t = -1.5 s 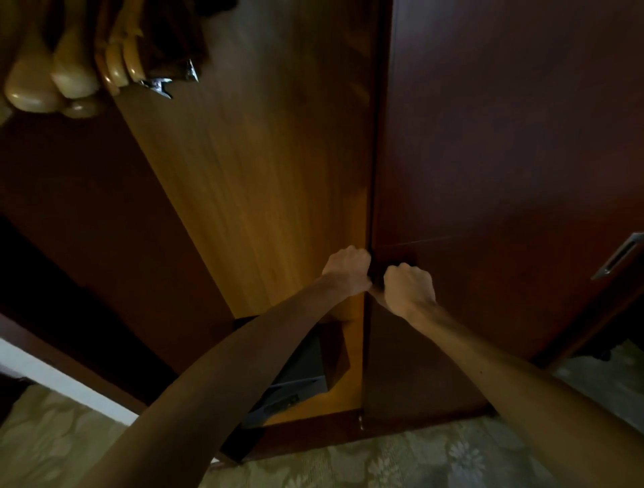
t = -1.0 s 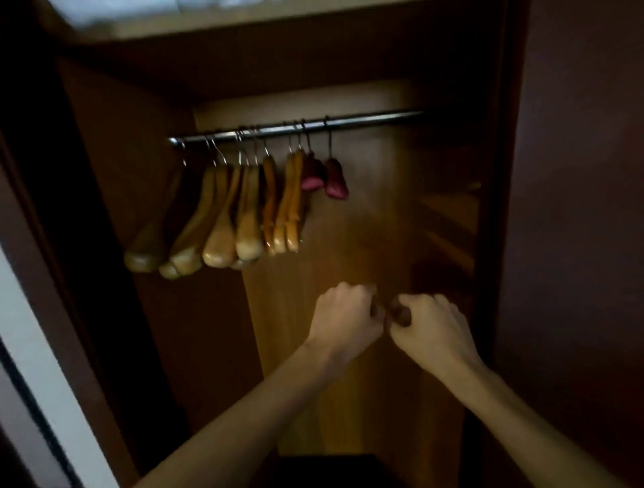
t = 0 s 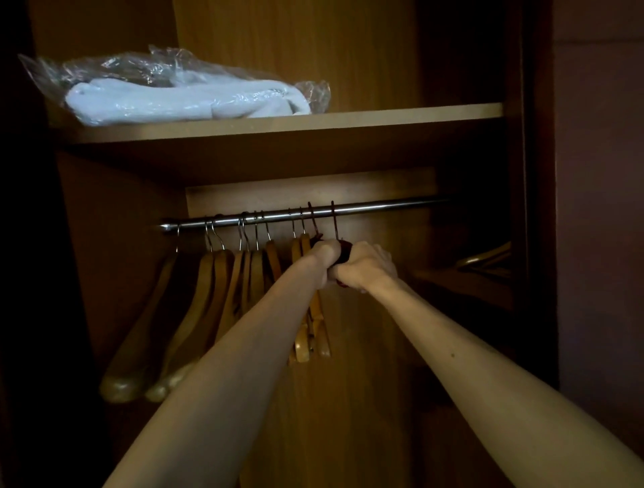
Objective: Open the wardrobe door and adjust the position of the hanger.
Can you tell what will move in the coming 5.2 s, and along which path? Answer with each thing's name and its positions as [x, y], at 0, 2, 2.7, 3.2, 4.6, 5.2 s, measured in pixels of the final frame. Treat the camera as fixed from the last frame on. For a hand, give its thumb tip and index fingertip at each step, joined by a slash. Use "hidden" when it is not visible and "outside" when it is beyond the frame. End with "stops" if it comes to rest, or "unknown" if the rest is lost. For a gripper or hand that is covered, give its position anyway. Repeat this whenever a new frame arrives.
pair of red satin padded hangers: [337, 251] outside outside [375, 294] [353, 260] [353, 260]
slim wooden clip hanger: [301, 327] [301, 327] [301, 327] [301, 327] [294, 312] [295, 277]
slim wooden clip hanger: [319, 322] [319, 322] [319, 322] [319, 322] [315, 306] [313, 281]
left hand: [338, 248]/[346, 255] outside [376, 486]/outside [360, 260]/[363, 274] [316, 258]/[300, 263] [324, 253]/[310, 260]
right hand: [330, 274]/[342, 266] outside outside/[363, 476] [364, 265]/[364, 277] [288, 302]/[305, 295] [317, 303]/[320, 292]

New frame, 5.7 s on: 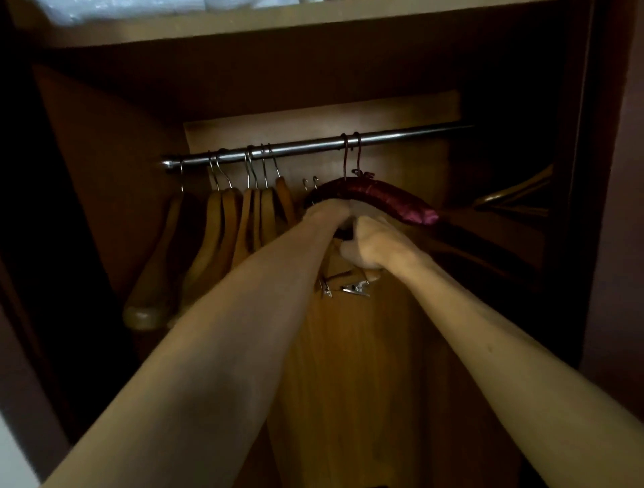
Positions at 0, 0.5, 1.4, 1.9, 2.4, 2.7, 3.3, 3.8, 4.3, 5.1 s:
slim wooden clip hanger: [327, 247] [354, 416] [382, 477] outside outside [386, 407] [330, 212] [325, 202] [328, 231] [327, 211]
slim wooden clip hanger: [347, 252] [364, 418] [390, 464] outside outside [442, 401] [364, 240] [357, 214] [364, 224] [348, 214]
reddish-brown wooden hanger: [287, 201] [287, 201] [287, 201] [287, 201] [287, 201] [287, 201] [287, 201] [287, 201] [287, 201] [289, 220]
wide pale wooden hanger: [269, 216] [269, 216] [269, 216] [269, 216] [269, 216] [269, 216] [269, 216] [269, 216] [269, 216] [282, 264]
right hand: [342, 246]/[355, 249] [346, 476]/[362, 431] outside outside [390, 477]/outside [373, 335]/[367, 365] [320, 195]/[328, 215] [327, 191]/[333, 204] [337, 201]/[347, 215] [263, 255]/[297, 241]

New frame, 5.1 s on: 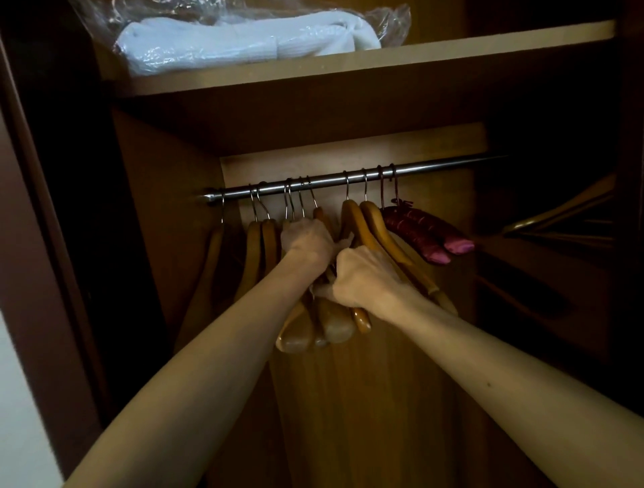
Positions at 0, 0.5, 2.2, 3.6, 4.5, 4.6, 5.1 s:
reddish-brown wooden hanger: [332, 252] [328, 261] [364, 341] outside outside [430, 402] [364, 281]
wide pale wooden hanger: [327, 297] [328, 292] [384, 364] outside outside [474, 474] [399, 313]
left hand: [349, 238]/[308, 233] [358, 238]/[305, 230] [380, 317]/[369, 333] outside [396, 367]/[399, 382] [381, 317]/[381, 326] [345, 239]/[343, 255]
right hand: [312, 288]/[342, 273] [313, 309]/[353, 253] [366, 380]/[388, 370] outside [398, 397]/[404, 425] unknown

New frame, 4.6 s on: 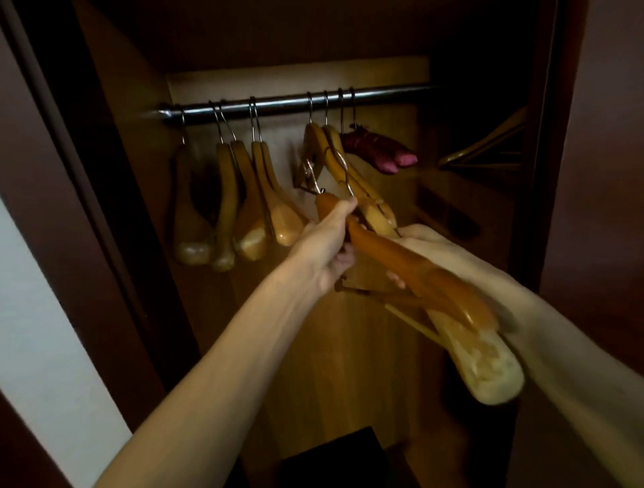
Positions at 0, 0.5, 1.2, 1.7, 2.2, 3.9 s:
dark red sliding wardrobe door: [528, 211] [528, 211] [528, 211] [528, 211] [528, 211] [512, 289]
reddish-brown wooden hanger: [397, 262] [334, 190] [298, 175] [297, 194] stops
wide pale wooden hanger: [431, 295] [366, 212] [326, 180] [331, 197] [318, 214] [318, 214]
left hand: [358, 205]/[355, 217] [317, 151]/[316, 165] [290, 116]/[282, 138] [293, 143]/[284, 158] [312, 173]/[304, 179] [515, 351]/[495, 348]

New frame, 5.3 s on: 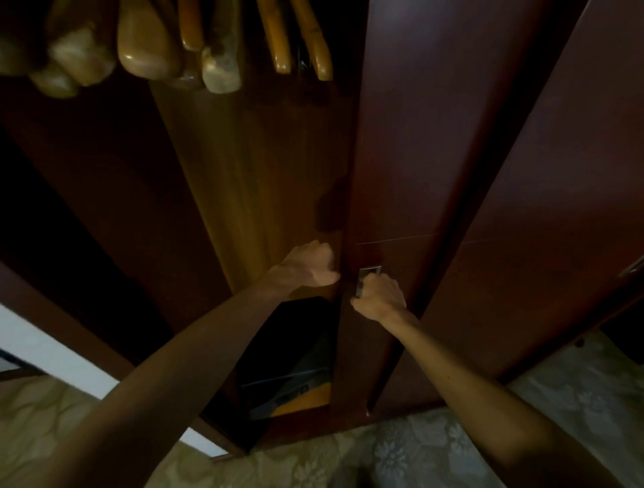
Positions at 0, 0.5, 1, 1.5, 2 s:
dark red sliding wardrobe door: [408, 201] [343, 234] [268, 256] [222, 262] [212, 257]
left hand: [336, 274]/[321, 281] [265, 286]/[260, 296] [201, 300]/[204, 313] [171, 318]/[171, 330] [160, 325]/[165, 330]
right hand: [353, 298]/[359, 298] [290, 314]/[299, 309] [225, 326]/[240, 322] [187, 333]/[202, 319] [167, 331]/[175, 334]

